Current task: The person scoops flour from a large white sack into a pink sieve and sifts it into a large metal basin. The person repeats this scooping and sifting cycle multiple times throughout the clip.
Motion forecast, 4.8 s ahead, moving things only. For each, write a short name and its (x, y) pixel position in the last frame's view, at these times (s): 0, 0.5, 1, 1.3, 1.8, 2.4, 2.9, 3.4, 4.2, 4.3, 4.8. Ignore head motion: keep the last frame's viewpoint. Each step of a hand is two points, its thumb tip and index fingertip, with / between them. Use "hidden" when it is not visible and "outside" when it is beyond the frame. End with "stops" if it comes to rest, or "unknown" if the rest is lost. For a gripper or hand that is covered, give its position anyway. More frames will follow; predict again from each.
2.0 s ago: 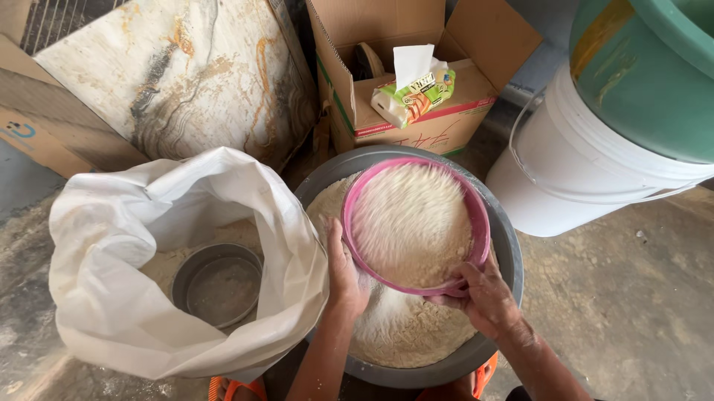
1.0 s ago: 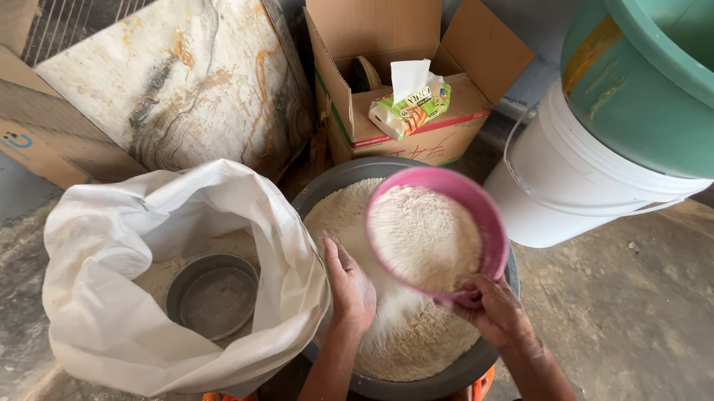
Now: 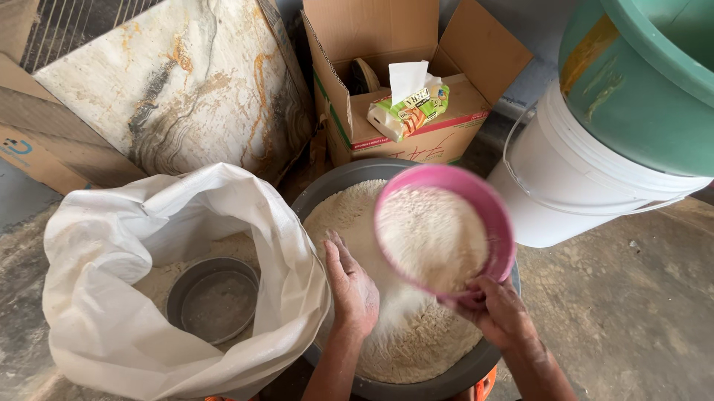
pink plastic sieve: (443, 231) (444, 230) (419, 223) (434, 222) (431, 217) (413, 225) (423, 222) (428, 218) (406, 229) (416, 223) (423, 218)
left hand: (326, 246)/(333, 233) (324, 248)/(333, 233) (313, 245)/(322, 228) (322, 241)/(324, 228) (328, 232)/(337, 224) (324, 235)/(342, 220) (322, 234)/(342, 219) (323, 230)/(341, 220) (321, 231)/(336, 226) stops
right hand: (470, 282)/(470, 270) (473, 281)/(476, 264) (440, 262)/(455, 239) (448, 272)/(458, 252) (441, 271)/(442, 258) (442, 269)/(443, 261) (451, 270)/(452, 261) (449, 260)/(448, 259) (441, 266)/(439, 266) (446, 267)/(442, 264) (444, 259)/(454, 249)

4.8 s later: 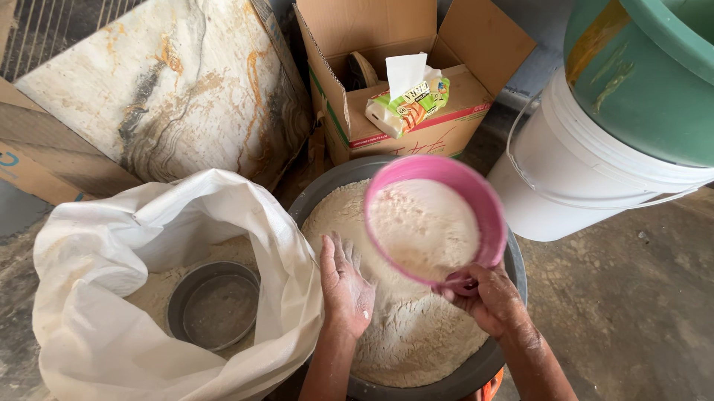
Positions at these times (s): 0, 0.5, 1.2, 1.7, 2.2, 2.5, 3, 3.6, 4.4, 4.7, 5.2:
pink plastic sieve: (435, 223) (437, 220) (413, 234) (399, 239) (397, 224) (393, 225) (409, 245) (395, 233) (396, 233) (412, 245) (388, 231)
round metal pan: (214, 305) (214, 305) (214, 305) (214, 305) (167, 272) (204, 259) (225, 332) (214, 307) (237, 276) (341, 208) (416, 203)
left hand: (322, 245)/(337, 236) (324, 243)/(343, 239) (380, 265)/(369, 244) (366, 269)/(352, 241) (367, 255)/(357, 230) (368, 250)/(346, 224) (381, 271)/(367, 242) (370, 264)/(346, 243) (354, 277)/(362, 271) (348, 263)/(351, 250) (362, 268)/(350, 239)
right hand: (459, 270)/(470, 257) (453, 274)/(453, 270) (450, 215)/(499, 170) (208, 276)/(203, 256) (165, 251)/(132, 243) (218, 238)/(197, 224) (223, 311)/(214, 294) (219, 272)/(226, 273) (274, 280)/(281, 263) (379, 237)/(372, 226) (447, 227)/(468, 171)

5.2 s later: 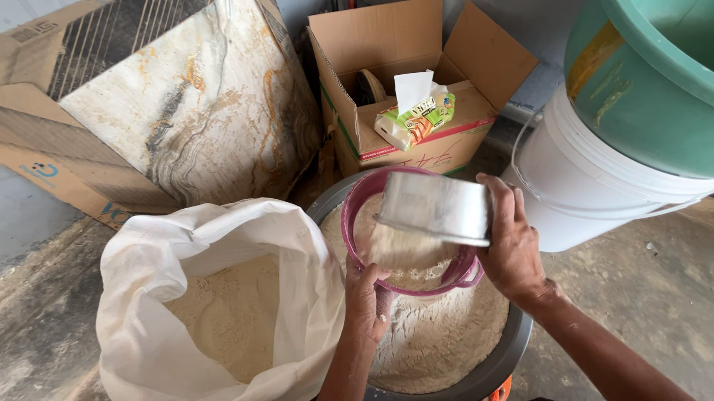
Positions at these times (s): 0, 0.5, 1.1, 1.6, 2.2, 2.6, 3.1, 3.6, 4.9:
pink plastic sieve: (408, 236) (409, 241) (409, 241) (416, 238) (416, 240) (405, 231) (432, 207) (433, 210) (425, 229)
round metal pan: (435, 208) (442, 206) (449, 215) (442, 155) (231, 277) (238, 314) stops
left hand: (385, 271)/(371, 244) (385, 272)/(374, 245) (385, 272)/(374, 243) (389, 277)/(375, 244) (386, 286)/(370, 256) (383, 278)/(367, 240) (369, 248)/(355, 238) (324, 253)/(354, 234) (322, 247)/(361, 227)
right hand: (468, 230)/(488, 176) (468, 216)/(521, 180) (494, 210)/(537, 171) (495, 171)/(505, 124) (258, 274)/(258, 225) (432, 179)/(453, 144) (472, 257)/(465, 258) (482, 260)/(472, 264) (477, 263)/(474, 263)

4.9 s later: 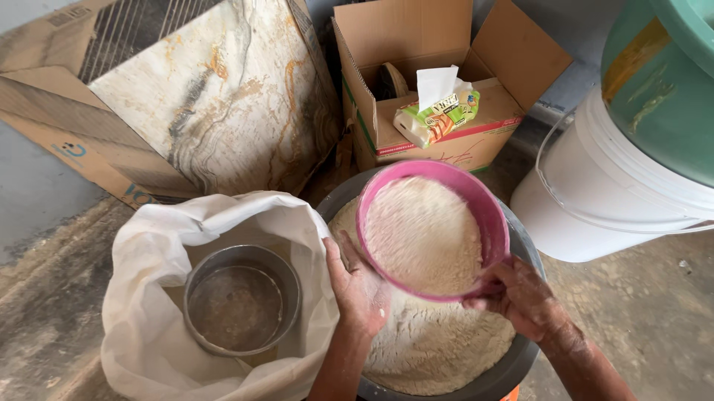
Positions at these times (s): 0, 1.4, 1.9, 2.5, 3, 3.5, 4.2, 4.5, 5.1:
pink plastic sieve: (432, 229) (446, 257) (453, 257) (472, 238) (455, 248) (446, 257) (444, 257) (448, 252) (435, 250)
left hand: (322, 241)/(365, 223) (335, 256)/(365, 238) (344, 265)/(373, 243) (349, 264)/(378, 244) (348, 263)/(371, 246) (348, 260)/(375, 244) (342, 258)/(365, 245) (344, 257)/(374, 239) (394, 282)/(379, 253)
right hand: (483, 269)/(480, 269) (498, 298)/(489, 284) (503, 306)/(498, 289) (515, 288)/(507, 275) (500, 292)/(487, 300) (504, 294)/(495, 290) (500, 299)/(494, 286) (504, 293)/(495, 291) (386, 264)/(375, 237)

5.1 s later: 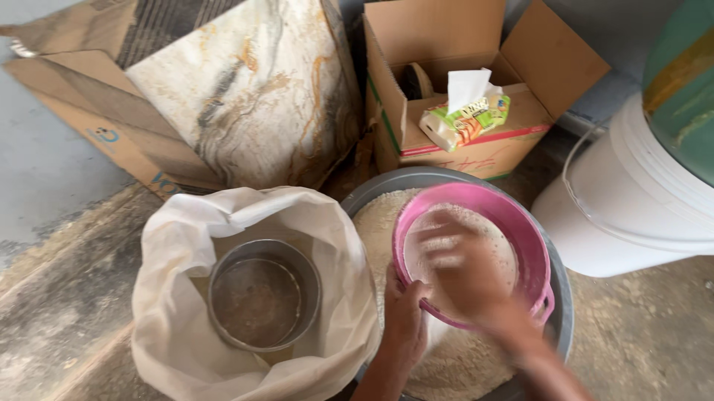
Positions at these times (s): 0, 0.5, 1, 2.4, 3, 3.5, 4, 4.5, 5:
pink plastic sieve: (471, 255) (473, 263) (468, 259) (430, 251) (457, 274) (455, 239) (444, 258) (444, 252) (445, 277)
round metal pan: (263, 295) (260, 302) (261, 241) (160, 286) (218, 320) (352, 241) (490, 220) (496, 228) (477, 214)
left hand: (428, 286)/(411, 255) (429, 294)/(402, 259) (425, 297)/(407, 254) (391, 290)/(374, 247) (415, 308)/(402, 273) (386, 293)/(372, 259) (414, 295)/(398, 254) (416, 291)/(399, 248) (420, 295)/(406, 257)
right hand: (424, 267)/(413, 238) (267, 263)/(270, 234) (230, 240)/(217, 205) (156, 286)/(161, 289) (251, 335)/(258, 331) (406, 288)/(391, 253) (528, 261)/(551, 201) (517, 254)/(577, 213) (526, 227)/(551, 197)

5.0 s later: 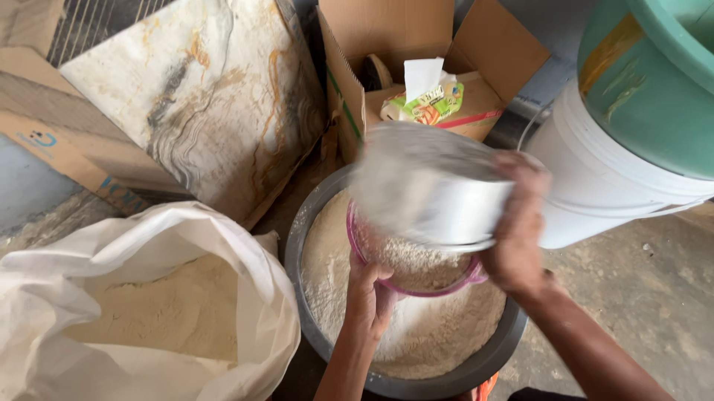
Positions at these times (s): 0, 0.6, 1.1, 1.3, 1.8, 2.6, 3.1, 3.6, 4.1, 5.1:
pink plastic sieve: (411, 254) (410, 236) (426, 233) (448, 220) (455, 226) (436, 237) (437, 235) (440, 233) (437, 229) (446, 224)
round metal pan: (433, 189) (189, 319) (212, 307) stops
left hand: (389, 273)/(373, 240) (379, 270)/(375, 240) (391, 265)/(391, 240) (376, 250)/(363, 235) (336, 245)/(356, 227) (333, 245)/(355, 225) (331, 245)/(354, 225) (337, 244)/(363, 225) stops
right hand: (476, 197)/(495, 168) (248, 318)/(247, 251) (482, 253)/(468, 248) (492, 264)/(486, 245) (483, 280)/(487, 258) (474, 280)/(466, 279) (478, 278)/(469, 264) (482, 277)/(476, 271) (480, 271)/(478, 257) (488, 265)/(488, 248)

